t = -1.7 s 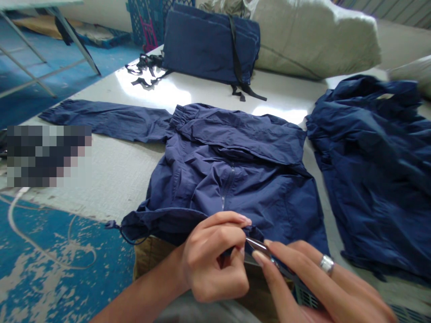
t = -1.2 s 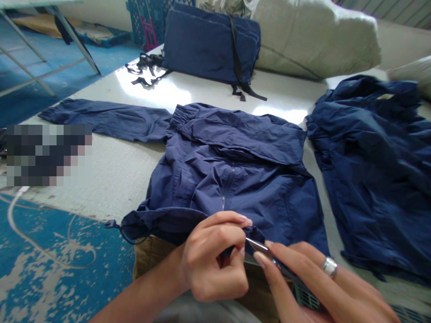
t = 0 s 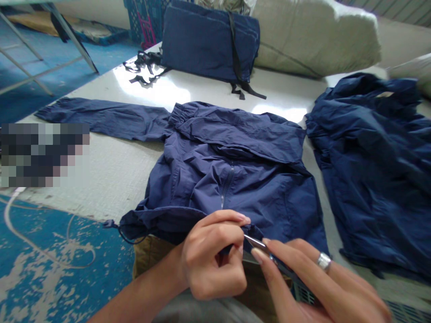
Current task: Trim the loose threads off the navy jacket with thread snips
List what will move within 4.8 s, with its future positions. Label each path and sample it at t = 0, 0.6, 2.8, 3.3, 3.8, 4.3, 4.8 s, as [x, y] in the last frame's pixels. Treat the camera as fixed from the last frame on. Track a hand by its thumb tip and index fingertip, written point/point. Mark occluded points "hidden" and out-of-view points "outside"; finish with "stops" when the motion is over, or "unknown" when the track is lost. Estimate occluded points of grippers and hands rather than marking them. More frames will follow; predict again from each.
metal thread snips: [267, 251] [284, 244] [273, 312] [295, 280] [275, 257] [275, 248] [269, 240]
left hand: [232, 238]/[245, 248] [230, 236]/[238, 249] [256, 275]/[251, 246] [249, 258]/[245, 240] [241, 248]/[245, 241] [238, 242]/[242, 236] [258, 259]/[246, 236]
right hand: [268, 248]/[265, 249] [266, 240]/[272, 230] [265, 270]/[259, 265] [269, 255]/[273, 252] [253, 243]/[252, 235] [250, 233]/[248, 237] [250, 228]/[246, 236]

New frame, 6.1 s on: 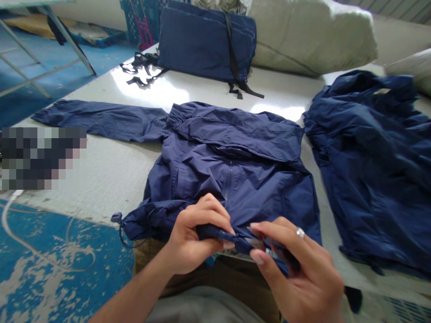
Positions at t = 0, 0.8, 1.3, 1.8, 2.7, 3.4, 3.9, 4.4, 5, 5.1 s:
metal thread snips: [268, 247] [255, 250] [257, 250] [257, 250] [256, 249] [258, 247] [257, 247] [253, 247] stops
left hand: [245, 248]/[238, 243] [243, 244]/[236, 241] [242, 246]/[237, 241] [244, 246]/[238, 242] [247, 249]/[239, 239] [245, 246]/[238, 238] [241, 244]/[236, 236] stops
right hand: [255, 249]/[254, 234] [249, 244]/[246, 241] [251, 244]/[247, 241] [252, 244]/[249, 241] [253, 244]/[248, 239] [255, 241]/[251, 238] [251, 242]/[250, 238] [247, 243]/[246, 242] stops

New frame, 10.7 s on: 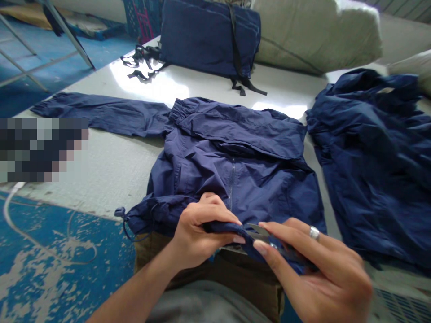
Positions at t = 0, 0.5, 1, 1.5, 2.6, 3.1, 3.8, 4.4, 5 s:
metal thread snips: [273, 243] [265, 247] [263, 248] [262, 248] [261, 247] [259, 247] [261, 247] [262, 243] [261, 247]
left hand: [252, 245]/[244, 231] [252, 256]/[245, 246] [251, 256]/[246, 246] [251, 257]/[246, 247] [251, 262]/[245, 248] [250, 263]/[244, 249] [250, 263]/[244, 249] [250, 259]/[243, 244] [251, 262]/[242, 246]
right hand: [264, 241]/[265, 231] [261, 247]/[258, 240] [261, 247]/[256, 242] [259, 244]/[255, 243] [256, 242]/[253, 240] [255, 245]/[251, 240] [258, 243]/[254, 244] [255, 243]/[253, 239] [255, 245]/[252, 243]

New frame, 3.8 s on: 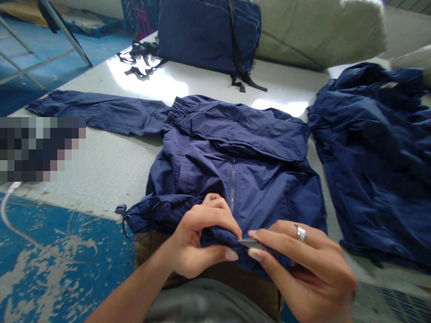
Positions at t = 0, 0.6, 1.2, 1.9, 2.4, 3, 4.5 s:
metal thread snips: [261, 247] [262, 243] [261, 247] [261, 247] [261, 248] [267, 248] [272, 294]
left hand: [250, 264]/[243, 249] [249, 260]/[242, 244] [251, 263]/[241, 246] [251, 259]/[241, 247] [252, 256]/[243, 248] [250, 256]/[241, 245] [214, 216]/[213, 228]
right hand: [257, 243]/[254, 244] [255, 243]/[253, 239] [255, 245]/[251, 243] [256, 244]/[252, 242] [257, 248]/[253, 244] [257, 247]/[258, 236] [264, 263]/[250, 259]

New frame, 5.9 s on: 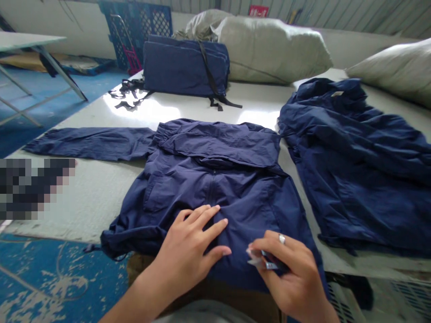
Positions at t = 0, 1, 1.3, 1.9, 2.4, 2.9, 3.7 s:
navy zip-up jacket: [214, 181] [202, 170] [201, 169] stops
metal thread snips: [265, 262] [279, 233] [275, 230] [265, 257] [263, 239] [263, 229] [260, 231]
left hand: [227, 248]/[230, 222] [234, 234]/[243, 217] [238, 257]/[238, 216] [238, 235]/[236, 235] [245, 244]/[234, 241] [240, 231]/[237, 228] [242, 233]/[232, 233]
right hand: [260, 253]/[255, 258] [263, 226]/[261, 230] [261, 223]/[260, 228] [257, 246]/[249, 235] [245, 230]/[243, 239] [243, 221]/[251, 234] [248, 230]/[247, 226]

